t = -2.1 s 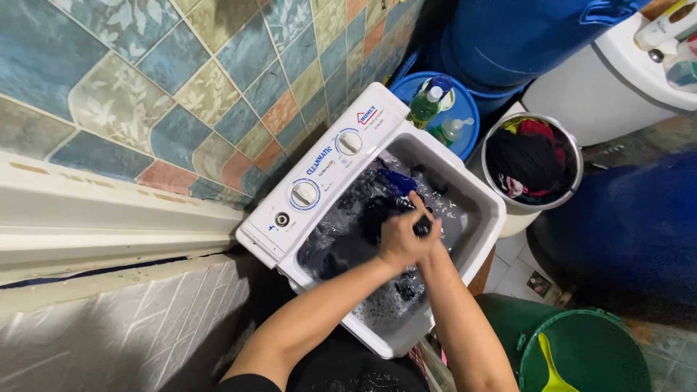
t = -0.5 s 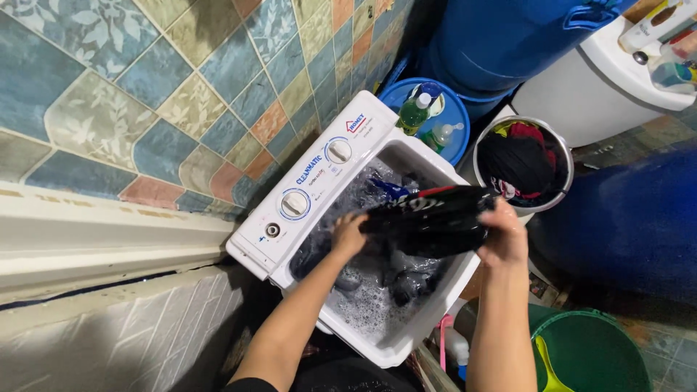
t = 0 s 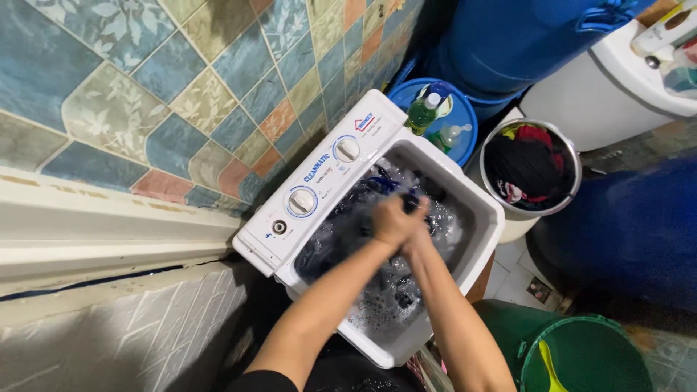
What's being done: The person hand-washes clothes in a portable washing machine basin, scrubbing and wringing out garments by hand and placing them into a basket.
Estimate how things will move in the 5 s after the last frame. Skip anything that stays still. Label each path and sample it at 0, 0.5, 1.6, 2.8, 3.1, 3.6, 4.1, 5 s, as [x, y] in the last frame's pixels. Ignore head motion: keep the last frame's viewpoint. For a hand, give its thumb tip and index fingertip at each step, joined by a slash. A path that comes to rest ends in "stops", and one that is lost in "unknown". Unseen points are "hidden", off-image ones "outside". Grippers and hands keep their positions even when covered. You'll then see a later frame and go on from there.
black garment with red and white print: [403, 207] [417, 226] [461, 211] [389, 219] [398, 247] [409, 230] [396, 228] [475, 213]
left hand: [432, 206]/[412, 211] [408, 229]/[394, 220] [464, 198]/[471, 195] [379, 246]/[383, 227] [407, 225]/[404, 211] [460, 236]/[453, 220] [455, 233]/[432, 233] [403, 205]/[414, 189]
right hand: [418, 201]/[403, 202] [437, 207]/[431, 204] [423, 232]/[412, 219] [395, 249]/[398, 242] [413, 231]/[412, 238] [446, 208]/[422, 201] [441, 200]/[419, 198] [582, 189]/[543, 174]

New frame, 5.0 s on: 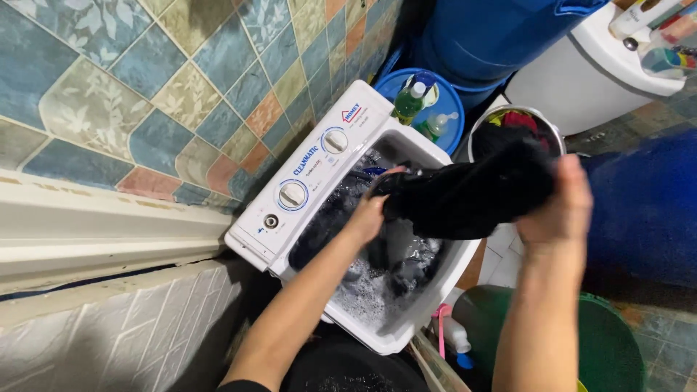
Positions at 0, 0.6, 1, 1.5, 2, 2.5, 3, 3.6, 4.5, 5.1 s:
black garment with red and white print: [463, 196] [407, 221] [395, 208] [407, 205] [428, 199] [427, 225] [392, 219] [420, 222] [410, 247] [486, 202]
left hand: [394, 194]/[403, 178] [383, 207]/[373, 193] [366, 245]/[356, 215] [365, 249]/[356, 238] [394, 215]/[386, 186] [423, 245]/[441, 219] [370, 178]/[408, 186] [416, 185]/[419, 189] [428, 248]/[432, 240] [414, 147]/[402, 145]
right hand: [561, 164]/[525, 154] [420, 203]/[418, 200] [396, 242]/[410, 232] [385, 249]/[395, 246] [494, 210]/[492, 200] [445, 206]/[417, 211] [427, 207]/[417, 205] [459, 216]/[455, 209] [358, 245]/[360, 238] [541, 189]/[532, 184]

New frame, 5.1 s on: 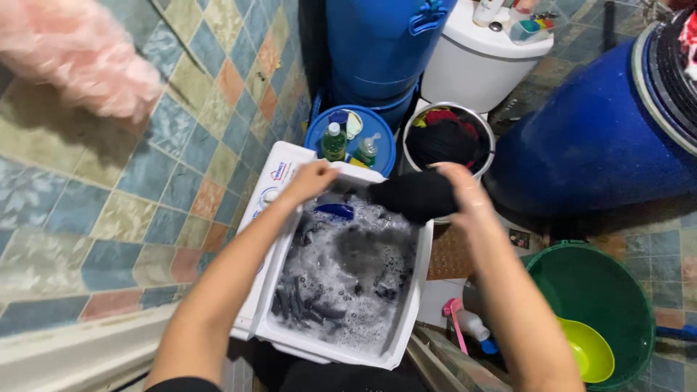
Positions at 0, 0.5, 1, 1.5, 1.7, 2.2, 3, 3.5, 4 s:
black garment with red and white print: [416, 195] [504, 176] [492, 108] [474, 121] [472, 131] stops
blue garment: [335, 211] [335, 211] [335, 211] [335, 211] [335, 211] [330, 213] [368, 263] [365, 266] [346, 261]
left hand: [339, 173]/[331, 174] [309, 188]/[293, 143] [305, 189]/[289, 147] [302, 188]/[286, 151] [302, 186]/[287, 149] [308, 182]/[294, 150] [311, 182]/[298, 153] [316, 180]/[306, 149] [341, 238]/[340, 221]
right hand: [446, 169]/[440, 166] [512, 161]/[529, 156] [515, 106]/[525, 104] [475, 138]/[474, 126] [438, 127]/[432, 123] [342, 223]/[332, 205] [387, 304]/[387, 300] [362, 301]/[382, 291] [354, 279]/[354, 274]

